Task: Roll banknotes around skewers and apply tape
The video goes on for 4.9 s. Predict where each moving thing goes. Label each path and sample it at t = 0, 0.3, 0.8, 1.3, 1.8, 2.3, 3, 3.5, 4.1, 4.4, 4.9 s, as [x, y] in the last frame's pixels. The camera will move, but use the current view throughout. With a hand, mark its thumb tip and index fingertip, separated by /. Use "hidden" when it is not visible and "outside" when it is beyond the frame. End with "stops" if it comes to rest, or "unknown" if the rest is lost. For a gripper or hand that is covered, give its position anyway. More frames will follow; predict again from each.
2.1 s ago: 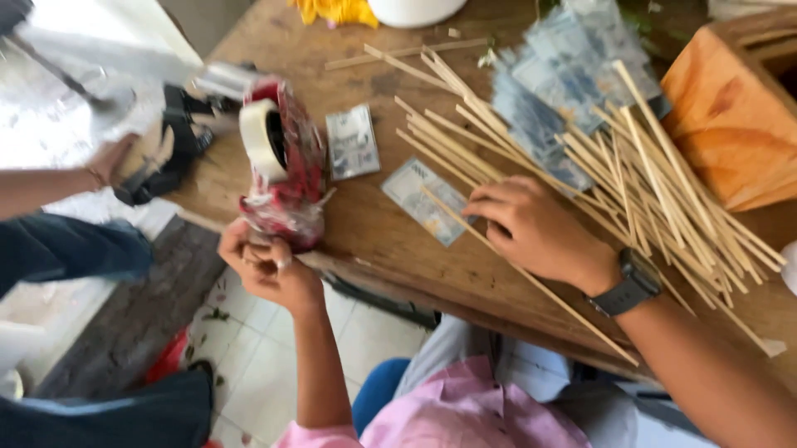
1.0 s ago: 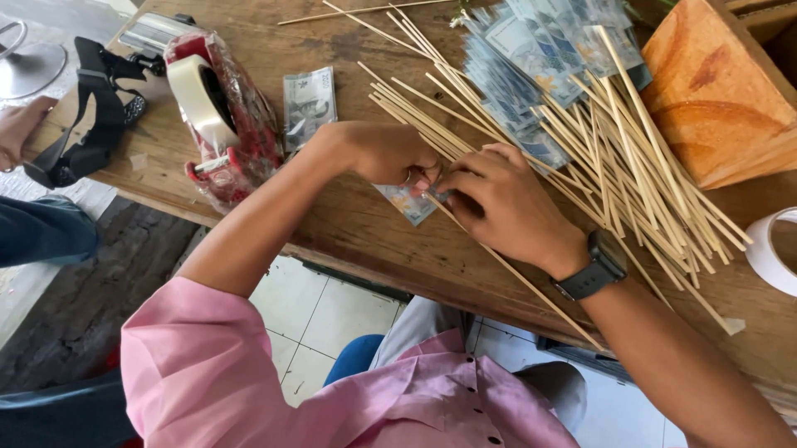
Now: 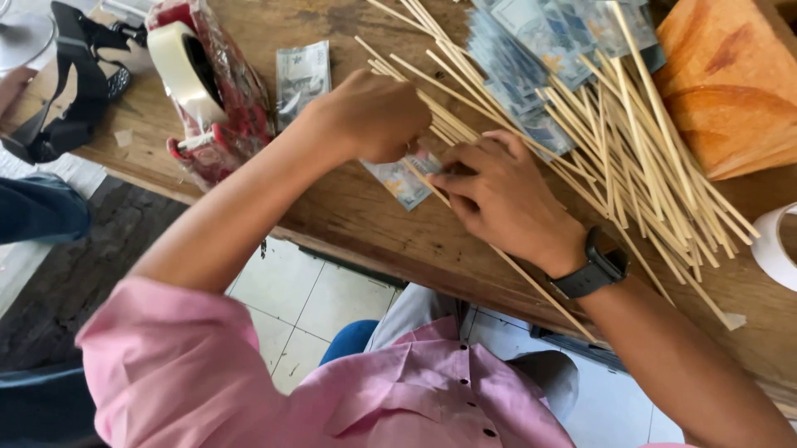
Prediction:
left hand: [404, 144]/[393, 146] [354, 226]/[397, 234] [246, 224]/[254, 219] [225, 176]/[224, 190] [227, 172]/[224, 201] [224, 171]/[188, 235] [156, 100]/[181, 111] [209, 192]/[219, 207] [208, 205]/[213, 228] [184, 169]/[211, 183] [193, 148]/[219, 153]
right hand: [452, 193]/[431, 188] [454, 191]/[432, 185] [441, 176]/[419, 168] [435, 177]/[414, 167] [438, 185]/[417, 172] [439, 184]/[416, 175] [447, 193]/[427, 182] [450, 191]/[426, 178] [457, 205]/[435, 191] [444, 177]/[423, 162] [430, 158]/[416, 144]

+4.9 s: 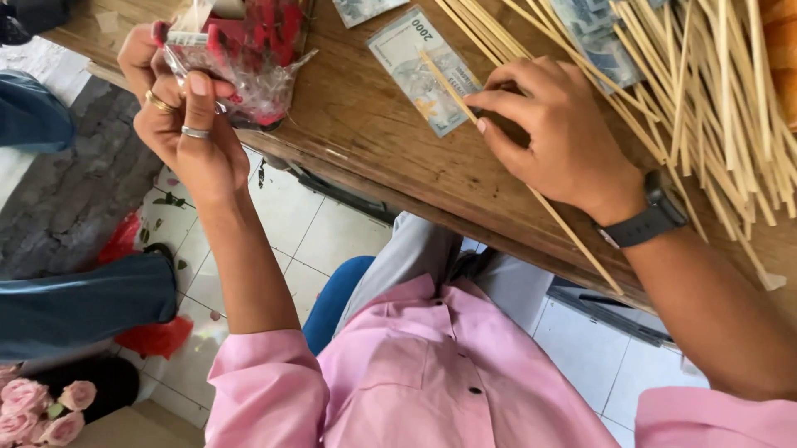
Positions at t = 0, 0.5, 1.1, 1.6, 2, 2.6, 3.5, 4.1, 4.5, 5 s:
left hand: [196, 83]/[226, 89] [236, 183]/[250, 196] [443, 92]/[536, 69] [470, 132]/[519, 78] [464, 129]/[529, 37] [447, 89]/[462, 116] [196, 28]/[229, 45] [229, 124]/[239, 125] [444, 120]/[489, 43] [449, 93]/[498, 71]
right hand: [482, 119]/[467, 101] [496, 138]/[487, 118] [505, 164]/[505, 139] [504, 164]/[511, 132] [502, 164]/[485, 136] [509, 164]/[496, 145] [499, 161]/[492, 137] [499, 159]/[496, 140] [495, 151]/[498, 134] [493, 147]/[496, 131]

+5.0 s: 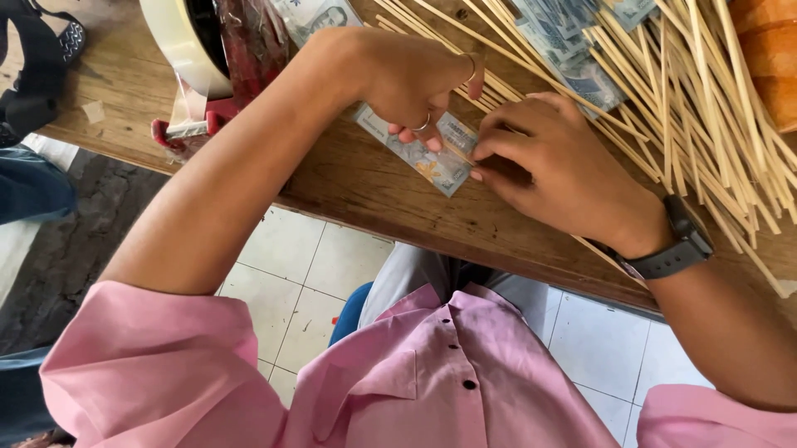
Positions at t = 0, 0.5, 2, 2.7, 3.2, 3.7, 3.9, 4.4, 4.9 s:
2000 rupiah banknote: [426, 152] [426, 152] [426, 152] [426, 152] [426, 152] [426, 152] [426, 152] [453, 108] [495, 231]
bamboo skewer: [538, 209] [538, 209] [538, 209] [538, 209] [538, 209] [538, 209] [538, 209] [561, 185] [592, 327]
left hand: [423, 130]/[471, 98] [432, 155]/[422, 110] [190, 192]/[191, 200] [394, 132]/[402, 66] [410, 123]/[396, 105] [409, 123]/[382, 121] [406, 130]/[378, 123] [385, 114]/[366, 82] [482, 223]/[466, 218]
right hand: [477, 178]/[477, 161] [480, 190]/[459, 159] [472, 182]/[475, 167] [482, 173]/[488, 167] [479, 174]/[486, 169] [476, 180]/[483, 174] [479, 181]/[483, 176] [512, 158]/[509, 141] [540, 312]/[534, 294]

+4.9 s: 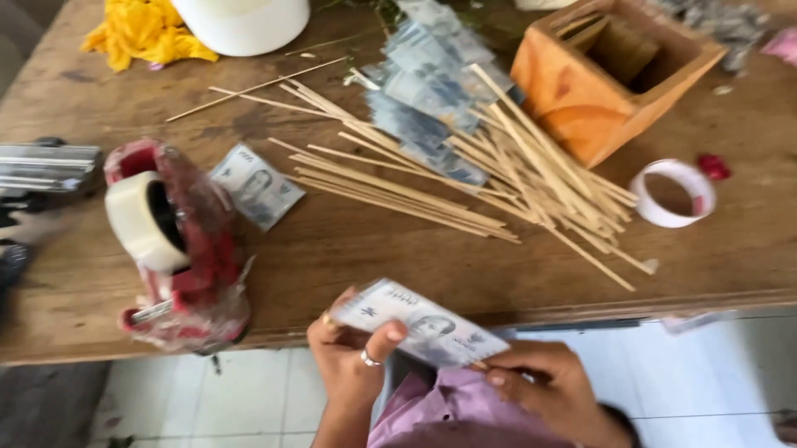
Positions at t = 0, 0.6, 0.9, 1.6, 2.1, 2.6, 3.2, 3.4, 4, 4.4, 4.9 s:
2000 rupiah banknote: [421, 324] [450, 335] [459, 340] [542, 71] hidden hidden hidden hidden hidden hidden hidden
bamboo skewer: [529, 378] [542, 393] [546, 397] [633, 182] hidden hidden hidden hidden hidden hidden hidden
2000 rupiah banknote: [257, 187] [257, 187] [257, 187] [257, 187] [257, 187] [259, 164] [314, 197] [344, 190] [400, 254] [370, 234] [360, 234]
bamboo skewer: hidden hidden hidden hidden hidden [415, 168] [439, 138] [453, 163] [433, 198] [449, 226] [455, 244]
left hand: [406, 323]/[392, 322] [421, 317]/[407, 319] [432, 322]/[413, 321] [338, 268]/[349, 257] [337, 206]/[303, 182] [247, 183]/[252, 190] [264, 211]/[263, 204] [296, 234]/[269, 223] [402, 336]/[414, 303] [369, 252]/[364, 227] [348, 251]/[321, 213]
right hand: [490, 380]/[479, 365] [507, 389]/[503, 374] [514, 394]/[511, 378] [595, 154]/[589, 127] [405, 154]/[422, 143] [414, 174]/[417, 162] [452, 148]/[438, 125] [470, 178]/[462, 159] [461, 217]/[449, 200] [484, 243]/[471, 226] [462, 253]/[450, 227]

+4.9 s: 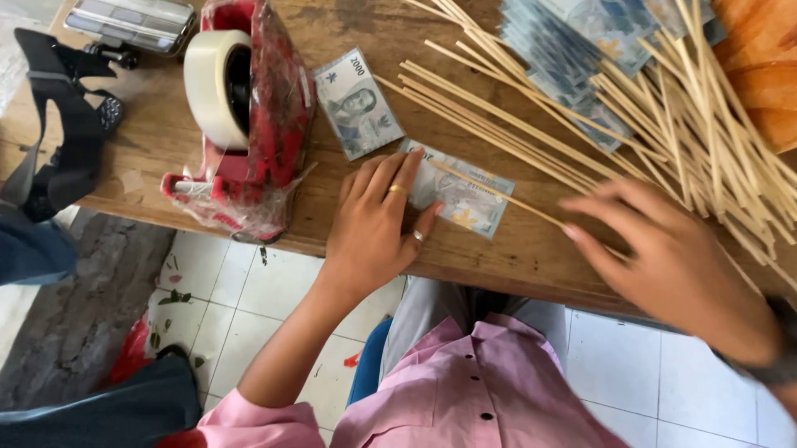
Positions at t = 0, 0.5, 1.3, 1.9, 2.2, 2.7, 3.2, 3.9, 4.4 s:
2000 rupiah banknote: [457, 189] [427, 188] stops
bamboo skewer: [567, 228] [564, 223] [533, 227] stops
left hand: [438, 205]/[418, 153] [439, 201]/[421, 157] [93, 150]/[127, 159] [172, 146]/[176, 157] [179, 197]/[189, 213] [202, 249]/[188, 260] [403, 171]/[411, 164] [412, 172]/[441, 146] [426, 178]/[428, 145]
right hand: [573, 241]/[566, 206] [524, 214]/[496, 192] [499, 211]/[476, 191] [499, 214]/[468, 197] [501, 223]/[477, 201] [499, 218]/[475, 202] [493, 212]/[477, 201] [489, 212]/[470, 198] [470, 214]/[472, 198]

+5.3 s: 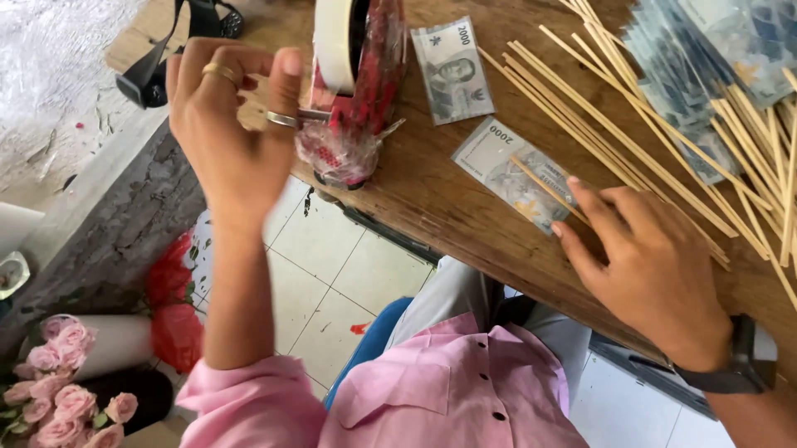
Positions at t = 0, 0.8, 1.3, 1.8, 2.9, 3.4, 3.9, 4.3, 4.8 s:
left hand: [298, 59]/[300, 74] [298, 160]/[295, 173] [516, 200]/[592, 165] [552, 225]/[543, 203] [495, 175]/[497, 155] [300, 209]/[262, 125] unknown
right hand: [564, 226]/[571, 187] [552, 239]/[567, 197] [561, 252]/[597, 194] [577, 256]/[594, 197] [581, 259]/[568, 232] [590, 248]/[580, 236] [593, 248]/[583, 234] [593, 246]/[584, 216] [598, 240]/[591, 214]

